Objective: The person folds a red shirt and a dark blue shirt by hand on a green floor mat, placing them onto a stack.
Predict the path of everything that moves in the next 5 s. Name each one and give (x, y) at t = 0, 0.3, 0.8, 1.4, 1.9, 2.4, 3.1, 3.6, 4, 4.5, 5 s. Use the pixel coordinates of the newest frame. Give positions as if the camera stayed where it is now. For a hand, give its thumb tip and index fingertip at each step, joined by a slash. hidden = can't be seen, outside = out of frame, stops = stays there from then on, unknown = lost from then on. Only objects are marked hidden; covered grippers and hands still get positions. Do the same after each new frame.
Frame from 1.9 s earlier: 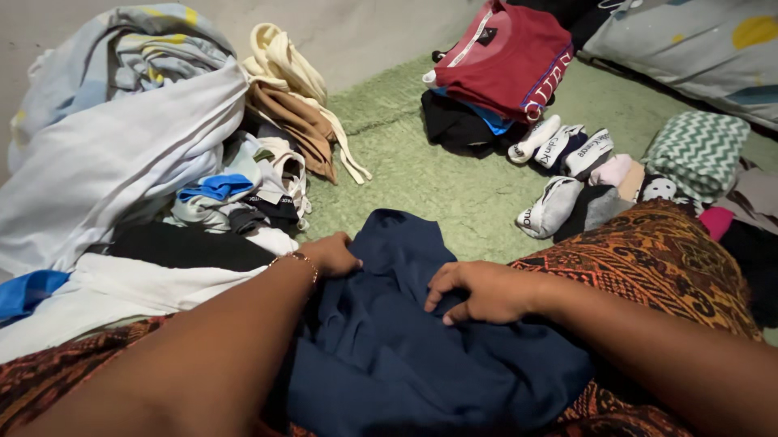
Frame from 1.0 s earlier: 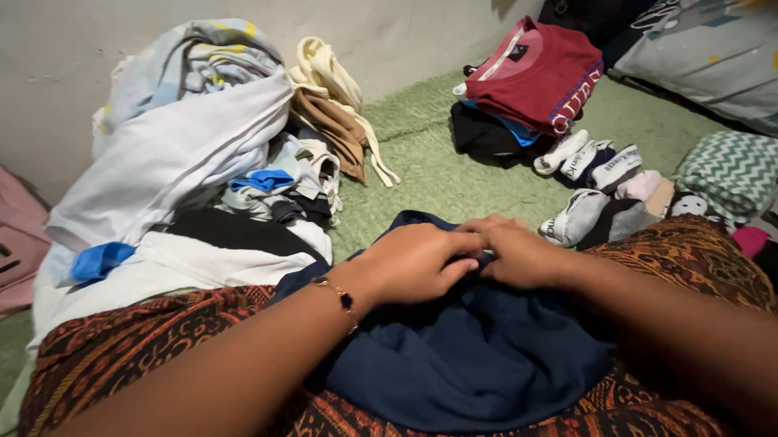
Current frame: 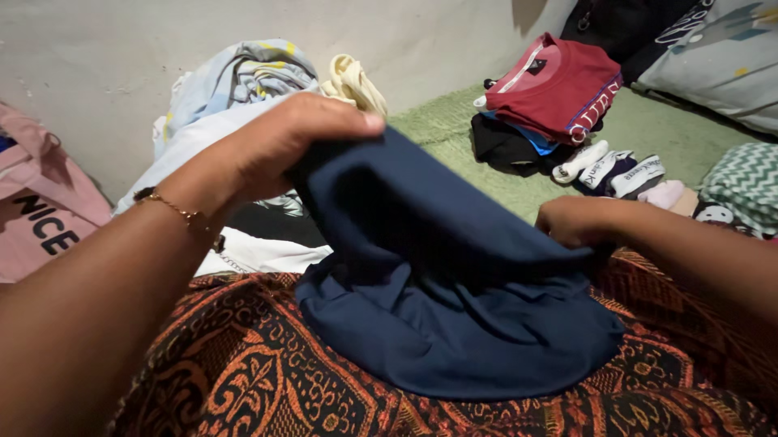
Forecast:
dark blue T-shirt with small red logo: (450, 285) (460, 291) (417, 206) (417, 191) (431, 177) (459, 319) (424, 201) (431, 252) (437, 296) (413, 302) (392, 293)
left hand: (368, 125)/(380, 140) (337, 260)/(311, 244) (306, 189)/(285, 140) (263, 184)/(257, 152) (219, 83)/(237, 85) (329, 253)/(327, 269) (315, 133)/(314, 131) (337, 241)/(334, 257) (332, 258)/(306, 259) (297, 200)/(288, 207) (190, 291)/(181, 302)
right hand: (554, 252)/(544, 248) (568, 198)/(576, 191) (573, 152)/(574, 137) (620, 139)/(598, 140) (616, 72)/(603, 78) (563, 235)/(567, 247) (531, 142)/(531, 125) (557, 204)/(541, 211) (552, 268)/(551, 262) (498, 269)/(494, 254) (517, 252)/(511, 236)

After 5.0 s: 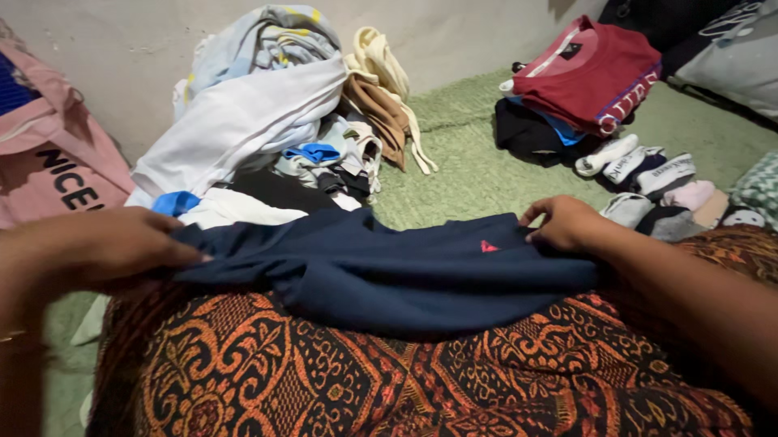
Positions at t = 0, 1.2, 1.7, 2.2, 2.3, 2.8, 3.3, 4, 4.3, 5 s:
dark blue T-shirt with small red logo: (401, 273) (422, 313) (410, 271) (436, 302) (434, 295) (439, 296) (435, 299) (445, 307) (445, 299) (418, 280)
left hand: (200, 258)/(191, 268) (489, 193)/(500, 229) (405, 98)/(426, 106) (480, 170)/(508, 173) (462, 143)/(502, 142) (474, 121)/(540, 140) (487, 108)/(551, 126) (476, 114)/(542, 129) (479, 121)/(528, 141) (430, 143)/(466, 150)
right hand: (530, 241)/(526, 224) (519, 209)/(505, 197) (604, 151)/(589, 184) (619, 146)/(583, 186) (576, 179)/(546, 243) (591, 138)/(550, 150) (547, 179)/(505, 216) (554, 172)/(498, 216) (601, 145)/(541, 161) (661, 159)/(633, 139)

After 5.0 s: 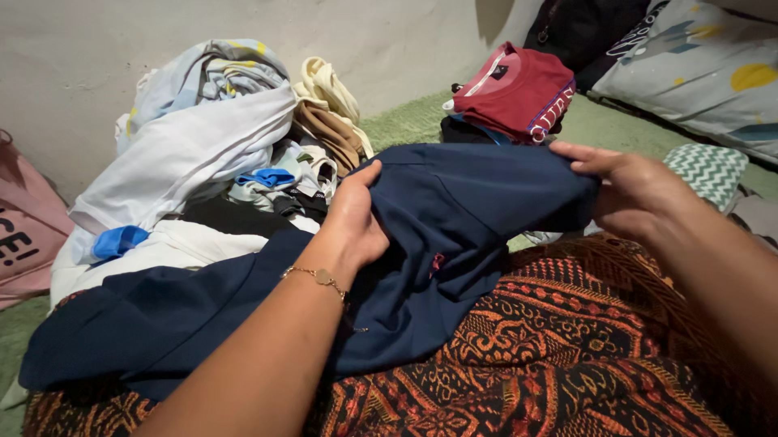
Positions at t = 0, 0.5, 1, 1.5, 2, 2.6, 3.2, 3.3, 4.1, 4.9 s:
dark blue T-shirt with small red logo: (377, 291) (369, 294) (381, 302) (380, 263) (360, 235) (413, 145) (425, 91) (426, 86) (413, 209) (404, 247)
left hand: (378, 162)/(412, 167) (370, 164)/(378, 163) (450, 169)/(427, 143) (281, 209)/(291, 193) (277, 164)/(266, 157) (210, 15)/(211, 35) outside outside (267, 153)/(268, 132) (478, 326)/(425, 343)
right hand: (576, 165)/(553, 150) (583, 179)/(569, 169) (472, 156)/(467, 149) (520, 99)/(508, 80) (529, 148)/(549, 133) (614, 13)/(600, 14) outside outside (454, 161)/(438, 160) (528, 258)/(507, 233)

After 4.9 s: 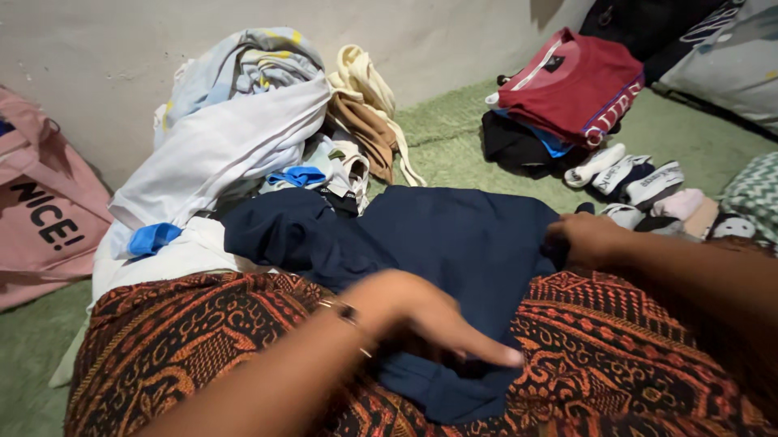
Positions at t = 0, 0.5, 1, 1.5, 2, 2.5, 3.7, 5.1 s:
dark blue T-shirt with small red logo: (432, 255) (426, 253) (414, 204) (436, 233) (393, 315) (408, 323) (396, 231) (436, 337)
left hand: (512, 366)/(450, 368) (441, 335)/(451, 324) (321, 144)/(336, 147) (282, 143)/(308, 164) outside/(78, 186) (209, 246)/(237, 274) (122, 104)/(133, 81) (71, 342)/(81, 340)
right hand: (572, 272)/(549, 241) (557, 235)/(553, 231) (586, 183)/(575, 173) (664, 180)/(627, 183) outside (580, 195)/(575, 220) (651, 87)/(627, 56) (771, 237)/(755, 218)

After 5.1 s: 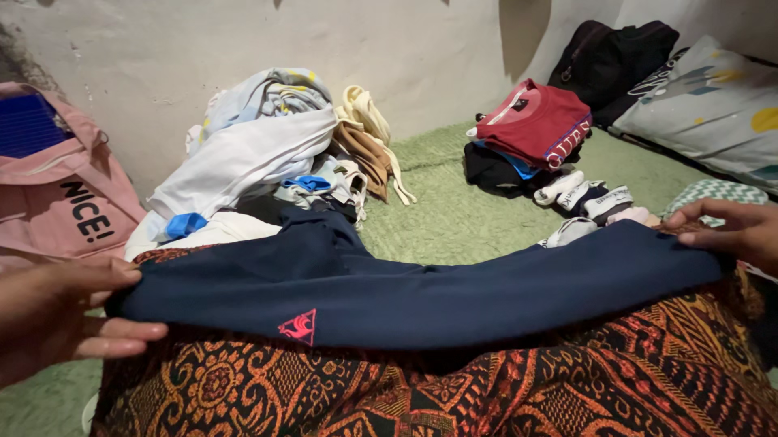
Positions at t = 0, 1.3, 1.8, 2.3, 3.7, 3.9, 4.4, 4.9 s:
dark blue T-shirt with small red logo: (419, 301) (418, 323) (430, 333) (411, 320) (402, 316) (431, 327) (430, 322) (423, 314)
left hand: (137, 277)/(141, 281) (316, 224)/(286, 226) (331, 226)/(303, 212) (325, 167)/(324, 164) (305, 213)/(302, 222) (364, 216)/(345, 212) (353, 188)/(358, 192) (335, 150)/(339, 161)
right hand: (684, 238)/(674, 225) (392, 275)/(389, 275) (485, 276)/(484, 275) (429, 252)/(433, 259) (412, 255)/(412, 259) (452, 267)/(441, 258) (474, 274)/(452, 265) (472, 257)/(458, 264)

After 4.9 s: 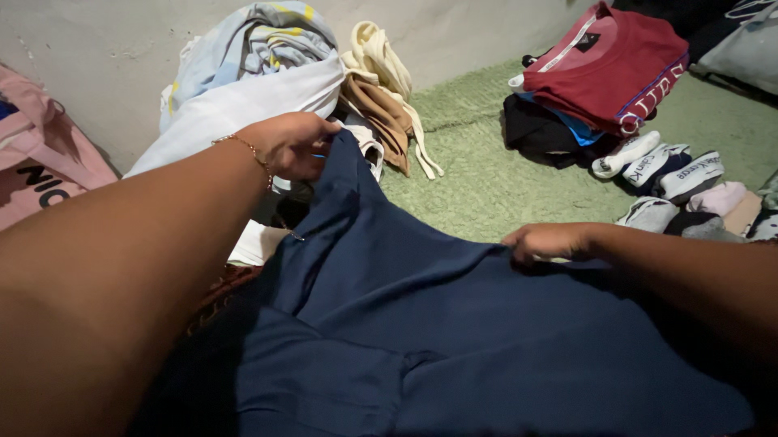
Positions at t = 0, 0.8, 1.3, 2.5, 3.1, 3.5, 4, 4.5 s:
dark blue T-shirt with small red logo: (456, 340) (453, 324) (477, 312) (476, 364) (462, 356) (467, 359) (477, 377) (492, 409)
left hand: (340, 126)/(346, 140) (373, 148)/(354, 141) (324, 103)/(336, 96) (302, 279)/(300, 250) (216, 242)/(231, 213) (225, 261)/(241, 227) (373, 384)/(364, 356) outside/(357, 397)
right hand: (518, 264)/(499, 270) (507, 251)/(509, 248) (617, 231)/(614, 219) (646, 249)/(656, 228) (683, 267)/(679, 242) (692, 265)/(688, 253) (686, 308)/(662, 255) outside/(628, 350)

